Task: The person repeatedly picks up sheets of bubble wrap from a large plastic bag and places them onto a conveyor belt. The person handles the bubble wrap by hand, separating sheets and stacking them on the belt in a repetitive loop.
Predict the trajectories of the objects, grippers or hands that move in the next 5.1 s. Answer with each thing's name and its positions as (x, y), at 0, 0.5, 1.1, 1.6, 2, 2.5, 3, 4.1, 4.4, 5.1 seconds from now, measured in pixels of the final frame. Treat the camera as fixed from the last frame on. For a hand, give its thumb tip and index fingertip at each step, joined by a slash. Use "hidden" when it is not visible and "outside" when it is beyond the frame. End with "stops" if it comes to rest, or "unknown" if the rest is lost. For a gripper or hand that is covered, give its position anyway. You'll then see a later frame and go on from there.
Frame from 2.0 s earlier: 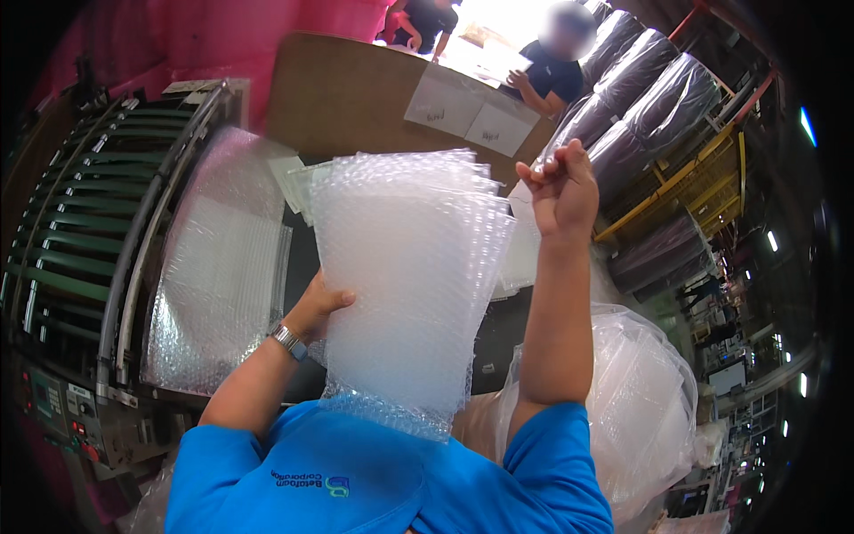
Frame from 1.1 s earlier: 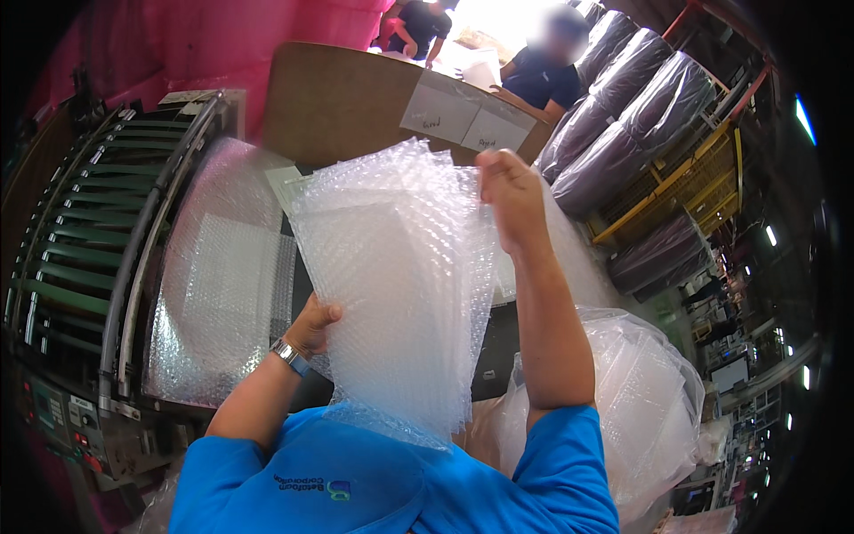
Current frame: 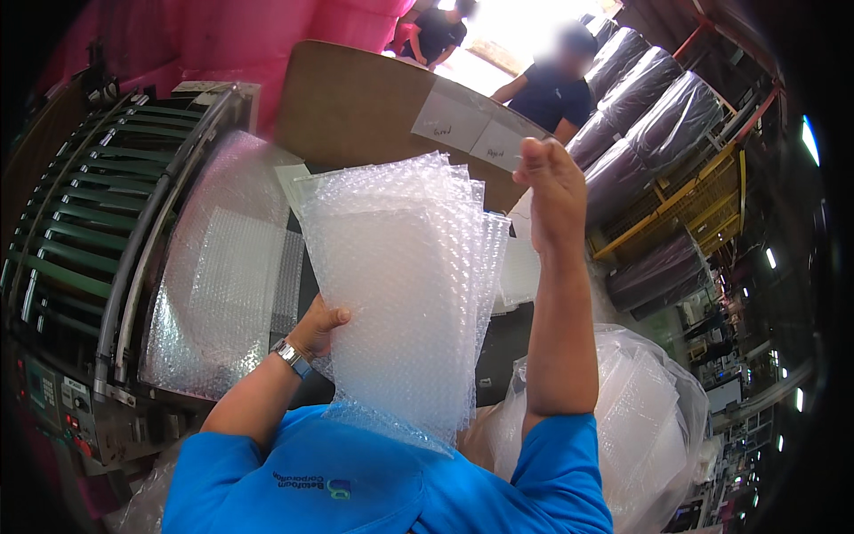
stack of bubble wrap sheets: (400, 296) (408, 290) (417, 297) (419, 290) (385, 271) (379, 280) (382, 277) (380, 287) (380, 291) (356, 274)
left hand: (352, 319)/(357, 276) (363, 314)/(360, 264) (386, 324)/(366, 266) (386, 325)/(363, 267) (323, 281)/(353, 272) (312, 286)/(351, 279) (319, 292)/(357, 285) (312, 295)/(354, 287) (314, 298)/(355, 289) (293, 280)/(334, 269)
right hand: (528, 139)/(518, 163) (522, 126)/(515, 152) (404, 186)/(414, 188) (459, 141)/(461, 157) (550, 134)/(538, 140) (448, 164)/(457, 182) (464, 131)/(468, 148) (494, 111)/(488, 136) (451, 138)/(464, 161) (474, 223)/(476, 244)

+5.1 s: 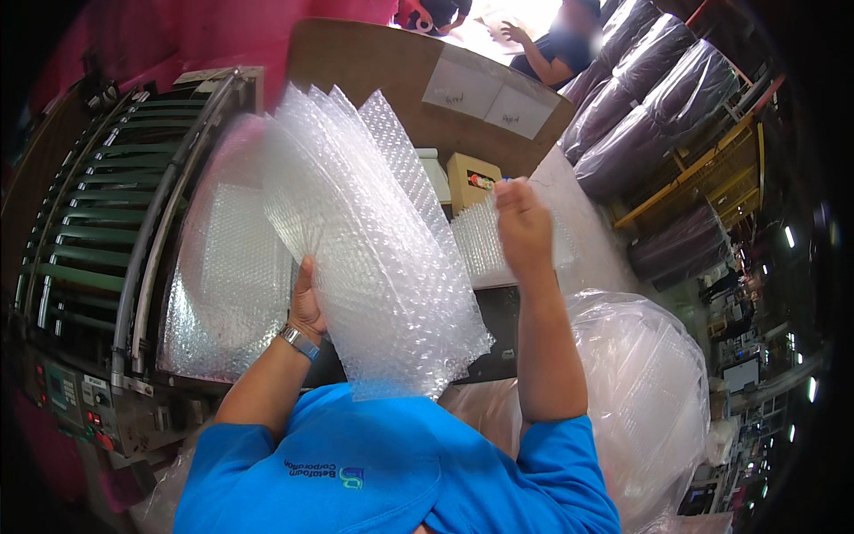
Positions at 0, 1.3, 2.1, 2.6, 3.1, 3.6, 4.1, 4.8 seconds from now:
stack of bubble wrap sheets: (371, 247) (360, 230) (341, 242) (352, 250) hidden hidden hidden (415, 253)
left hand: (306, 256)/(349, 243) (303, 243)/(339, 232) (302, 254)/(348, 250) (304, 269)/(343, 262) unknown
right hand: (490, 188)/(494, 210) (504, 210)/(497, 218) (463, 197)/(462, 209) (409, 165)/(435, 181) (436, 163)/(443, 187) (474, 274)/(482, 267) (523, 282)/(527, 287) (582, 252)/(561, 267)

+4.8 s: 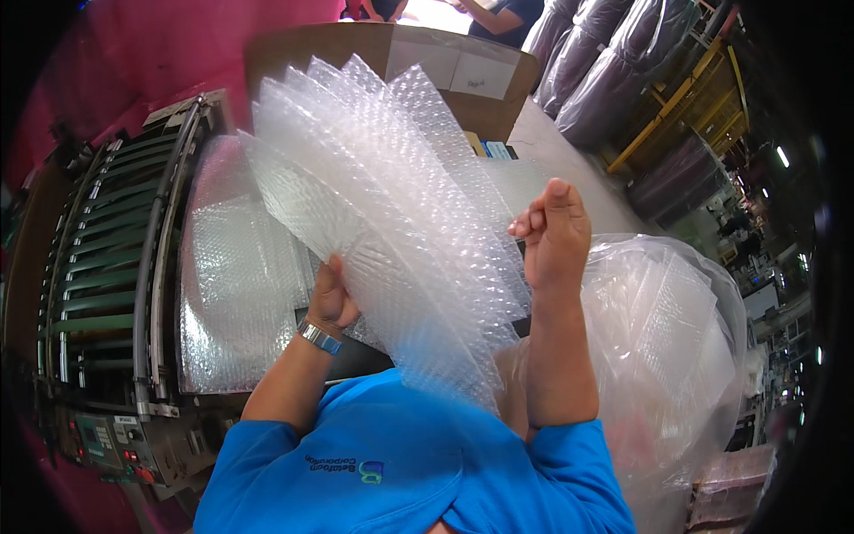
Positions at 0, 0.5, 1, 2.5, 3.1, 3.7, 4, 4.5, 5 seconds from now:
stack of bubble wrap sheets: (398, 227) (410, 238) (435, 256) (716, 384) (631, 324) (640, 305) stops
large clear plastic bag: (647, 354) (647, 354) (647, 354) (647, 354) (671, 367) (741, 375) (734, 386) (683, 370) (642, 356)
left hand: (329, 257)/(363, 237) (339, 250)/(370, 239) (373, 262)/(396, 244) (755, 349)/(761, 312) (605, 413)/(616, 412) (722, 437)/(724, 433) (708, 460)/(713, 455) (697, 429)/(701, 422) (662, 376)/(669, 366)
right hand: (552, 185)/(535, 206) (534, 227)/(526, 232) (571, 215)/(564, 238) (762, 445)/(778, 423) (677, 384)/(689, 361) (686, 416)/(705, 399) (721, 388)/(736, 365) (678, 375)/(680, 355) (643, 430)/(656, 398)

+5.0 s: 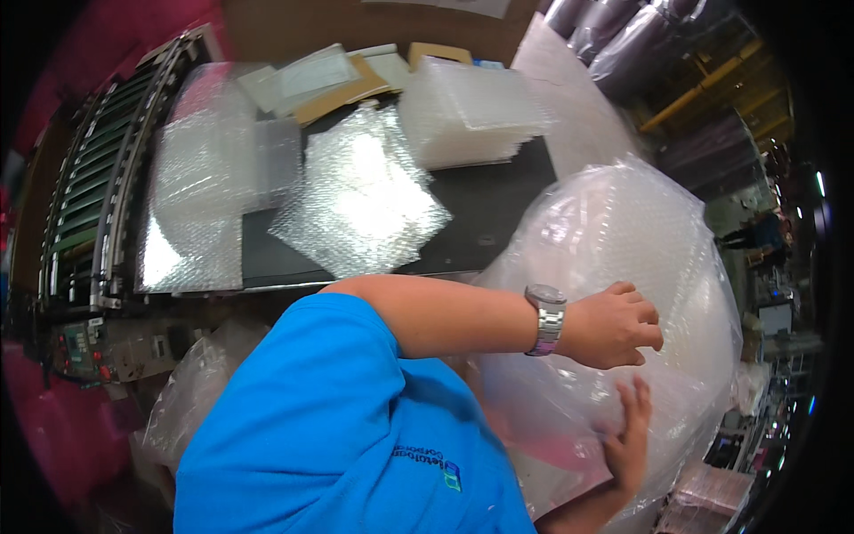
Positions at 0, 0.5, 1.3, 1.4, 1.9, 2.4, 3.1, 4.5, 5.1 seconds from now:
stack of bubble wrap sheets: (224, 167) (224, 167) (217, 157) (206, 148) (209, 143) (214, 153) (206, 124) (233, 125) (207, 87)
large clear plastic bag: (614, 320) (649, 333) stops
left hand: (633, 357)/(648, 346) (249, 184)/(248, 173) (184, 194)/(177, 186) (186, 189)/(174, 182) (222, 187)/(213, 171) (216, 191)/(208, 183) (217, 155)/(212, 150) (269, 173)/(271, 160) (256, 144)/(267, 118)
right hand: (598, 424)/(626, 385) (342, 206)/(359, 181) (285, 163)/(290, 161) (282, 156)/(284, 153) (289, 140)/(290, 149) (267, 155)/(286, 152) (234, 142)/(254, 128) (276, 160)/(307, 125) (351, 145)/(356, 143)

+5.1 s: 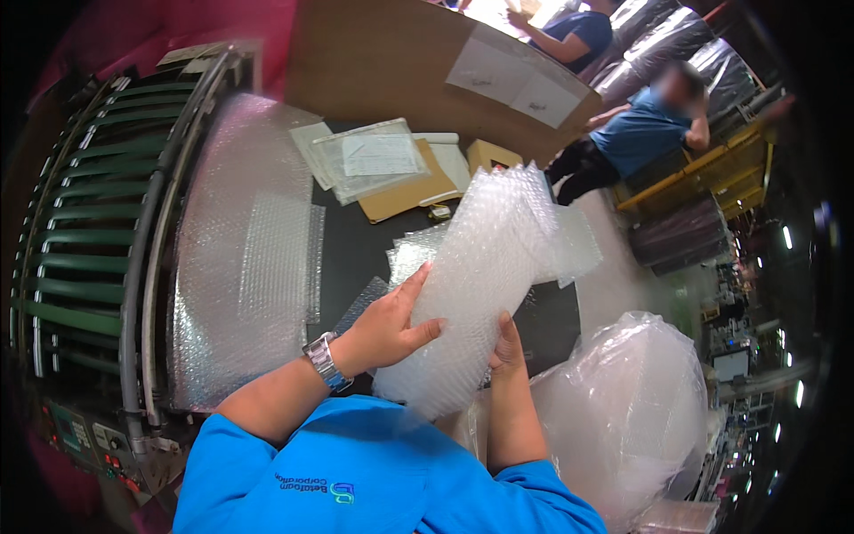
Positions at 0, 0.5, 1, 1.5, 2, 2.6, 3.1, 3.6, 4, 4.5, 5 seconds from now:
stack of bubble wrap sheets: (467, 287) (473, 302) (431, 312) (433, 314) (447, 301) (466, 285) (437, 271) (421, 270) (409, 272) (409, 281) (407, 290)
left hand: (440, 322)/(421, 268) (431, 239)/(425, 260) (495, 136)/(471, 143) (488, 153)/(470, 154) (450, 195)/(437, 172) (422, 219)/(444, 222) (383, 244)/(414, 251) (361, 275)/(397, 279) (342, 277)/(383, 279) (341, 291)/(386, 294) (341, 296)/(383, 300)
right hand: (505, 320)/(476, 293) (505, 325)/(462, 301) (481, 328)/(435, 309) (480, 327)/(431, 310) unknown

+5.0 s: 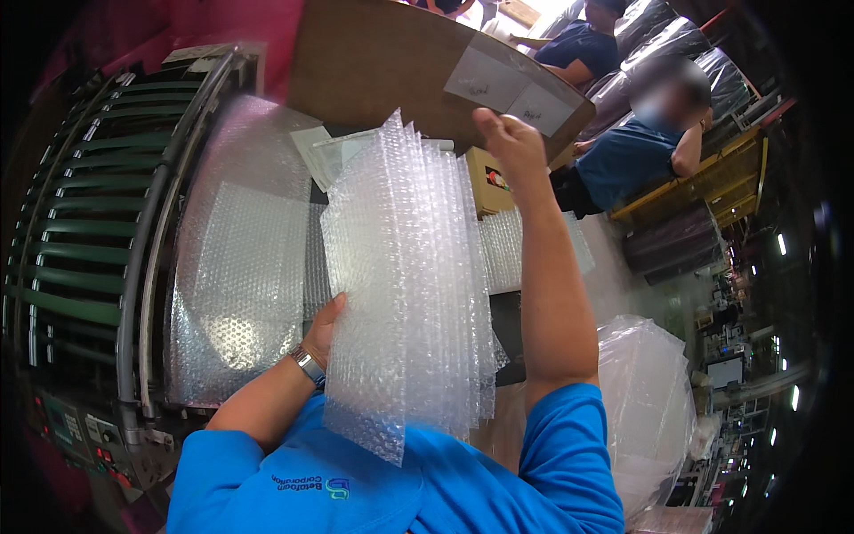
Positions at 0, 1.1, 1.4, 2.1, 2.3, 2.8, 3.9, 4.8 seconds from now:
stack of bubble wrap sheets: (403, 287) (410, 289) (382, 260) (387, 259) (387, 260) (391, 256) (381, 232) (385, 240)
left hand: (339, 292)/(379, 297) (342, 297)/(383, 302) (321, 277)/(370, 281) (322, 273)/(370, 274) (324, 276)/(372, 277) (328, 276)/(368, 275) (335, 287)/(341, 258) (331, 298)/(332, 260)
right hand: (482, 116)/(492, 143) (480, 136)/(483, 154) (510, 158)/(503, 176) (492, 212)/(484, 231) (489, 176)/(496, 205) (475, 126)/(481, 158) (481, 214)/(477, 226) (529, 216)/(513, 233)

